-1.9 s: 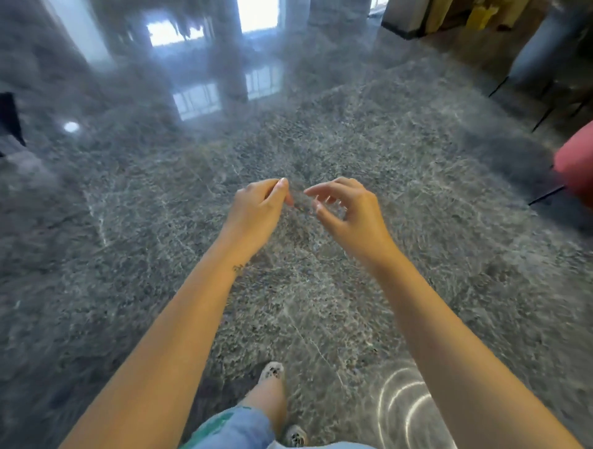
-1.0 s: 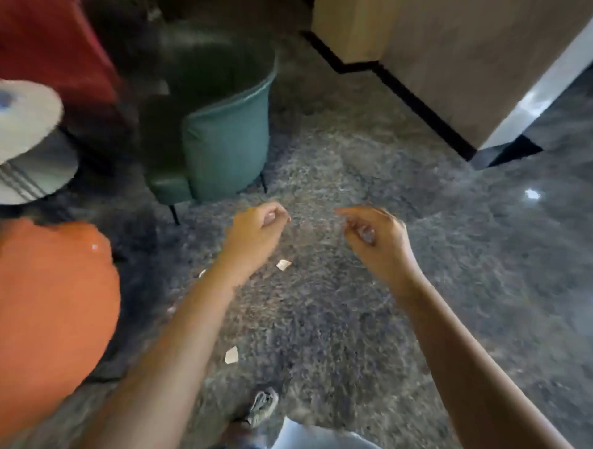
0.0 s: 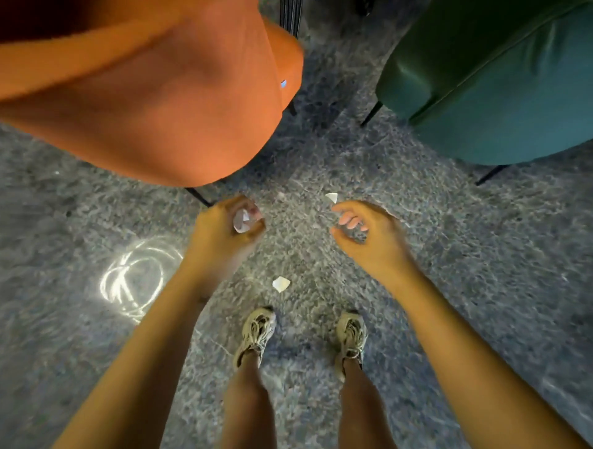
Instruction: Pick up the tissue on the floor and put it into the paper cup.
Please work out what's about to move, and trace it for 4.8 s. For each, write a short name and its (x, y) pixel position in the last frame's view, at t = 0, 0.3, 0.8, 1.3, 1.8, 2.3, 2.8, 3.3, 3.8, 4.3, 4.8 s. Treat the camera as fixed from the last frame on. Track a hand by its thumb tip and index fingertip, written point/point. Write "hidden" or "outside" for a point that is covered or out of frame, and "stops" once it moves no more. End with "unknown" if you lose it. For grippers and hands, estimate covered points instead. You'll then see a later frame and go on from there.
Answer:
squarish white paper scrap: (281, 284) (281, 284) (281, 284) (278, 274) (293, 229) (300, 220) (319, 218) (365, 232) (386, 243) (371, 229) (320, 208)
triangular white paper scrap: (332, 197) (332, 197) (332, 197) (332, 197) (331, 196) (317, 206) (324, 224) (367, 239) (386, 250) hidden hidden
large white paper scrap: (401, 271) (401, 271) (401, 271) (401, 271) (401, 271) (401, 271) (401, 271) (401, 271) (401, 270) (377, 238) (326, 218)
left hand: (260, 219)/(258, 218) (288, 235)/(288, 232) (267, 273)/(267, 272) (279, 267)/(273, 263) (293, 225)/(287, 232) (295, 218)/(296, 227) (322, 217)/(320, 221) (366, 232)/(357, 238) (388, 244)/(374, 247) (374, 229)/(372, 238) (323, 211)/(328, 212)
right hand: (331, 228)/(332, 209) (330, 227)/(330, 216) (283, 282)/(279, 272) (277, 270)/(279, 268) (325, 197)/(330, 187) (315, 207)/(316, 205) (319, 224)/(327, 218) (400, 271)/(407, 266) (398, 271)/(404, 266) (378, 233)/(383, 235) (324, 210)/(327, 207)

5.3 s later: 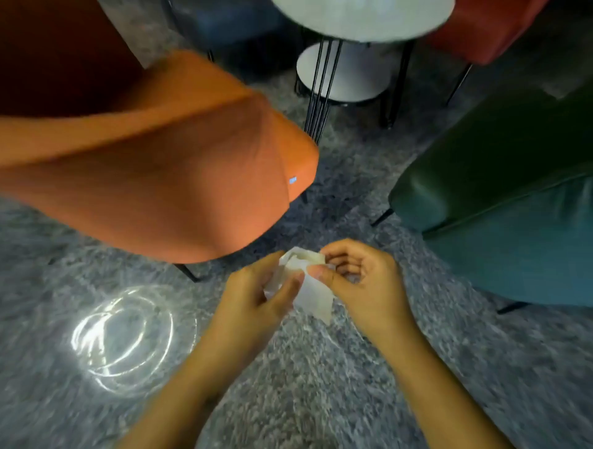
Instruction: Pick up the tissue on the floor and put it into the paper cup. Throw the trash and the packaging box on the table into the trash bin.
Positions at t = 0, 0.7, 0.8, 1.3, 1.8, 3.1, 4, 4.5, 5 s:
large white paper scrap: (311, 291) hidden hidden outside outside outside outside outside outside

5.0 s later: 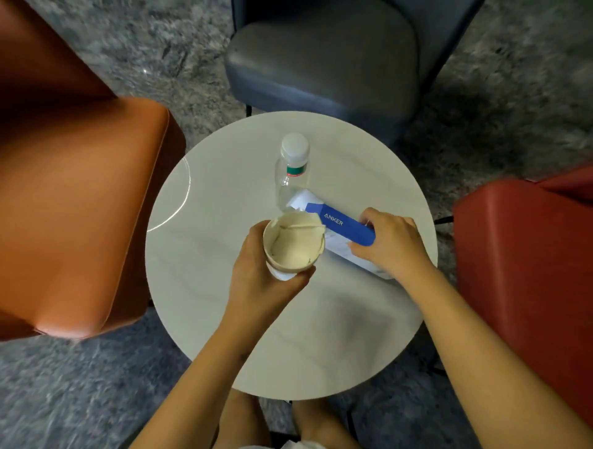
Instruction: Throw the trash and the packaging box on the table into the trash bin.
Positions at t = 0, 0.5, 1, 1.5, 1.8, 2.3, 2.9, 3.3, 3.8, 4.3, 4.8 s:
large white paper scrap: (297, 243) (304, 269) (286, 266) (249, 249) (261, 228) (496, 194) outside outside outside outside outside
white paper cup: (293, 246) (296, 271) (278, 267) (243, 252) (255, 231) (485, 197) outside outside outside outside outside
blue and white Anker box: (345, 231) (304, 225) (287, 216) (251, 210) (276, 184) (474, 142) outside outside outside outside outside
clear plastic bottle with white cap: (293, 173) (293, 173) (293, 173) (291, 164) (335, 111) outside outside outside outside outside outside
left hand: (314, 268)/(285, 225) (306, 303)/(295, 237) (282, 302)/(278, 235) (246, 288)/(247, 227) (254, 270)/(258, 206) (477, 242)/(504, 160) outside outside outside outside outside
right hand: (351, 239)/(364, 228) (306, 236)/(294, 208) (282, 220)/(274, 193) (281, 157)/(283, 129) (343, 92)/(354, 62) outside outside outside outside outside outside

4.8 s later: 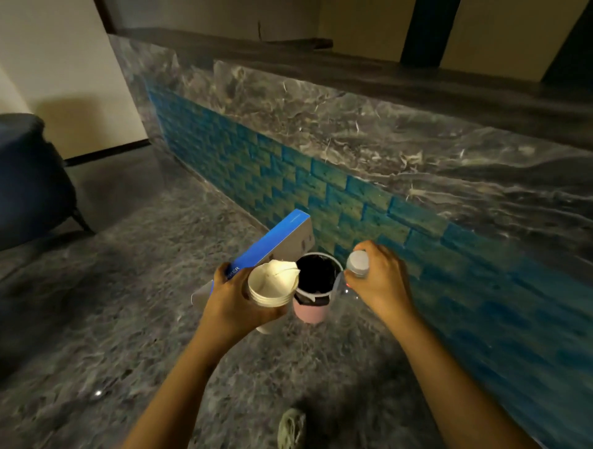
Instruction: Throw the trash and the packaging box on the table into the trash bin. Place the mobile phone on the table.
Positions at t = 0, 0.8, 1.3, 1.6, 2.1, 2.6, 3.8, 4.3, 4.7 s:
large white paper scrap: (276, 280) (304, 215) (301, 244) (309, 240) (312, 242) (314, 248) hidden hidden hidden
white paper cup: (272, 293) (301, 217) (298, 245) (307, 241) (310, 243) (313, 249) hidden hidden hidden
blue and white Anker box: (262, 253) (295, 204) (294, 234) (302, 233) (317, 252) hidden hidden hidden hidden
clear plastic bottle with white cap: (352, 280) (322, 229) (304, 237) hidden hidden hidden hidden hidden hidden
left hand: (286, 302)/(267, 274) (308, 224)/(296, 211) (302, 253)/(295, 241) (308, 248)/(304, 237) (315, 248)/(305, 239) (319, 252)/(307, 245) (171, 113)/(148, 100) outside unknown
right hand: (345, 271)/(354, 252) (323, 232)/(326, 227) (317, 251)/(323, 235) (312, 237)/(307, 225) (322, 258)/(327, 254) (323, 259)/(328, 252) (178, 111)/(174, 107) outside unknown

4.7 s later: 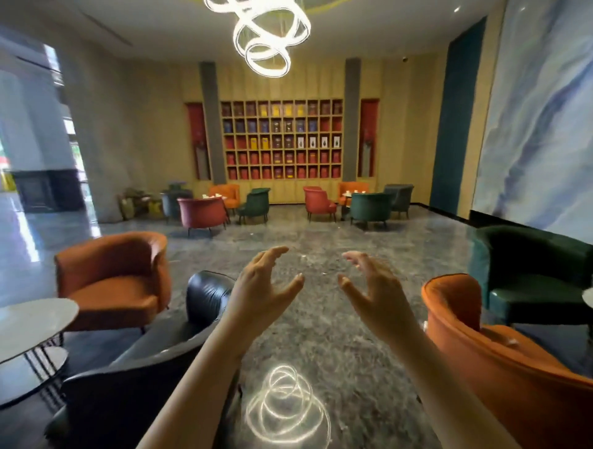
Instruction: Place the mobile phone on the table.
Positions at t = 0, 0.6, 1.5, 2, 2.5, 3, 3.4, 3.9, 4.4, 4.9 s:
left hand: (302, 275)/(291, 245) (295, 220)/(286, 211) (269, 211)/(264, 208) (251, 213)/(247, 213) (248, 205)/(246, 205) (244, 195)/(242, 195) (240, 189)/(238, 189) (239, 186)/(237, 186) (232, 185)/(231, 184) (223, 183)/(221, 182)
right hand: (338, 275)/(340, 252) (314, 218)/(315, 211) (284, 210)/(285, 208) (266, 212)/(266, 212) (262, 205)/(262, 204) (253, 196)/(254, 195) (248, 190)/(249, 189) (245, 186)/(245, 185) (238, 184)/(238, 184) (227, 182)/(226, 182)

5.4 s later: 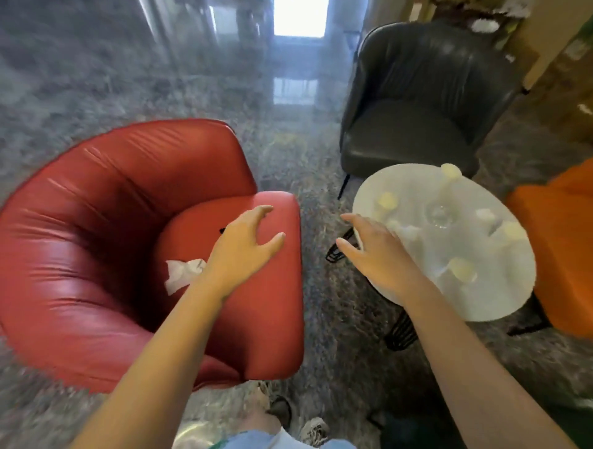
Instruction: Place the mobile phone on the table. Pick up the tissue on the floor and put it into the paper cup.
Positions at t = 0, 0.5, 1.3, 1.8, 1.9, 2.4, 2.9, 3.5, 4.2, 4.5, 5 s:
crumpled white tissue: (183, 274) (183, 273) (183, 272) (196, 266) (200, 255) (223, 165) (400, 142) (475, 213) (447, 243) (460, 235) hidden
black rectangular phone-like case: (223, 230) (223, 230) (223, 230) (232, 240) (230, 232) (252, 165) (445, 170) (527, 249) (480, 268) (492, 255) (492, 255)
left hand: (281, 234)/(272, 208) (198, 209)/(188, 194) (207, 274)/(190, 267) (198, 267)/(197, 264) (199, 258)/(199, 255) (222, 169)/(221, 167) (391, 150)/(397, 144) (466, 217)/(471, 214) (444, 248)/(447, 242) (459, 227)/(460, 223) (417, 140)/(404, 137)
right hand: (336, 236)/(340, 212) (244, 204)/(243, 189) (240, 243)/(242, 228) (229, 256)/(237, 228) (228, 249)/(234, 222) (252, 177)/(260, 160) (429, 188)/(459, 165) (510, 259)/(538, 246) (466, 275)/(488, 259) (484, 247)/(497, 237) (419, 142)/(417, 129)

